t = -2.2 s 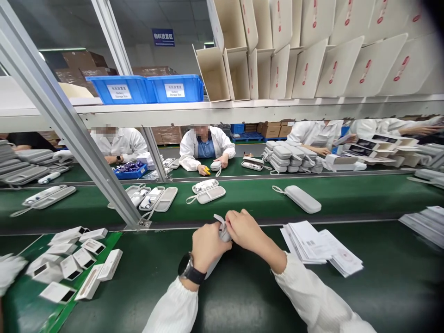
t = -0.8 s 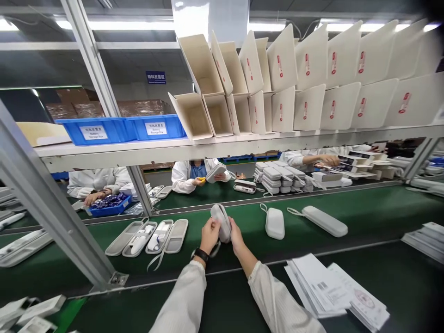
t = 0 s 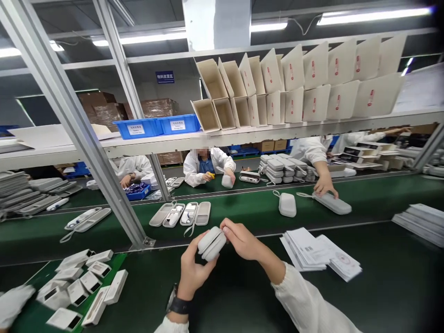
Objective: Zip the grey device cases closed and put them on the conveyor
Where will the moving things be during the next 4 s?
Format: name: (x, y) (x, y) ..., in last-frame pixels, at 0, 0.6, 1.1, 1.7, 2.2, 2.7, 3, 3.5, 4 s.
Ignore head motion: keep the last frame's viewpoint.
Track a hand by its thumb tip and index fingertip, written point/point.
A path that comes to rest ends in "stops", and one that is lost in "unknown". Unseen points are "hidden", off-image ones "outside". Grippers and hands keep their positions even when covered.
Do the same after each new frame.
grey zip case with strap: (212, 243) (214, 238) (220, 231) (223, 227) (212, 234) (215, 236) (212, 239) (204, 238) (201, 245)
left hand: (213, 253)/(205, 234) (205, 250)/(212, 227) (222, 256)/(207, 217) (224, 238)/(222, 220) (223, 246)/(217, 232) (223, 254)/(213, 227) (221, 258)/(212, 233) (218, 254)/(209, 232) (213, 260)/(206, 236)
right hand: (225, 227)/(225, 236) (225, 230)/(232, 238) (230, 220)/(238, 227) (234, 220)/(241, 227) (226, 225)/(237, 236) (225, 230)/(235, 241) (223, 244)/(219, 230) (218, 250)/(214, 240) (219, 246)/(221, 249)

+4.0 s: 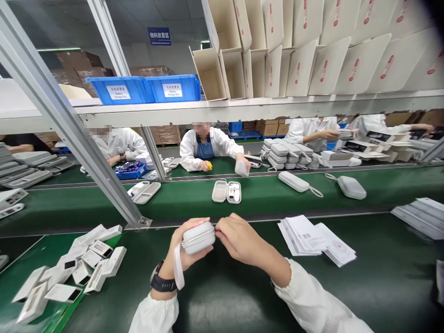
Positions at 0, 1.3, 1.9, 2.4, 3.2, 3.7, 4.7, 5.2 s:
grey zip case with strap: (198, 238) (213, 226) (222, 217) (225, 219) (294, 185) stops
grey zip case with strap: (144, 192) (144, 192) (144, 192) (144, 192) (144, 192) (199, 178) (200, 203) (190, 235)
left hand: (210, 247)/(204, 222) (212, 232)/(223, 222) (220, 212)/(206, 199) (207, 211)/(206, 205) (200, 214)/(196, 210) unknown
right hand: (218, 233)/(220, 236) (216, 237)/(218, 243) (224, 229)/(216, 207) (225, 230)/(218, 210) (231, 188)/(233, 185) (199, 189)/(200, 187) (224, 210)/(223, 216) (221, 229)/(226, 237)

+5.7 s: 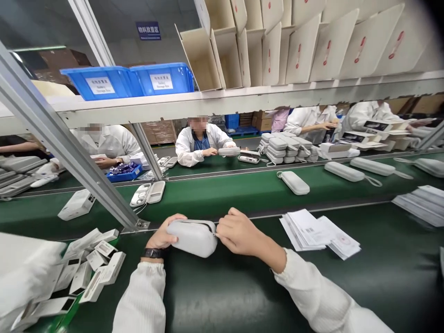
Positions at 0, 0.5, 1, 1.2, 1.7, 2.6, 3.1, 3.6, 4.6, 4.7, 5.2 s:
grey zip case with strap: (192, 237) (196, 223) (220, 220) (230, 230) (218, 255) (210, 258) (217, 272) (212, 230) (248, 249) (254, 254) (246, 220)
left hand: (178, 237)/(184, 219) (179, 242)/(180, 214) (198, 249)/(201, 213) (214, 269)/(220, 220) (220, 280)/(223, 247) (211, 284)/(232, 251) (221, 312)/(238, 276) (215, 225)/(222, 215) (227, 235)/(229, 240) (230, 239)/(228, 246) (211, 236)/(207, 242)
right hand: (217, 234)/(222, 238) (228, 233)/(228, 236) (241, 235)/(241, 241) (234, 236)/(237, 242) (233, 246)/(239, 249) (237, 256)/(245, 264) (228, 253)/(238, 259) (228, 236)/(223, 211) (242, 237)/(233, 223) (244, 241)/(235, 227) (250, 222)/(244, 200)

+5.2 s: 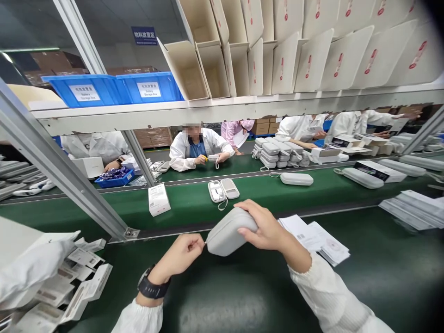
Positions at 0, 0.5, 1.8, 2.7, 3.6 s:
grey zip case with strap: (231, 232) (229, 212) (248, 221) (264, 190) (271, 198)
left hand: (201, 246)/(197, 253) (208, 233)/(206, 242) (223, 221)/(226, 223) (216, 245)/(214, 252) (212, 246)/(212, 253)
right hand: (238, 232)/(233, 209) (258, 201)/(252, 196) (266, 219)/(261, 219) (266, 189)/(271, 190) (232, 245)/(232, 236)

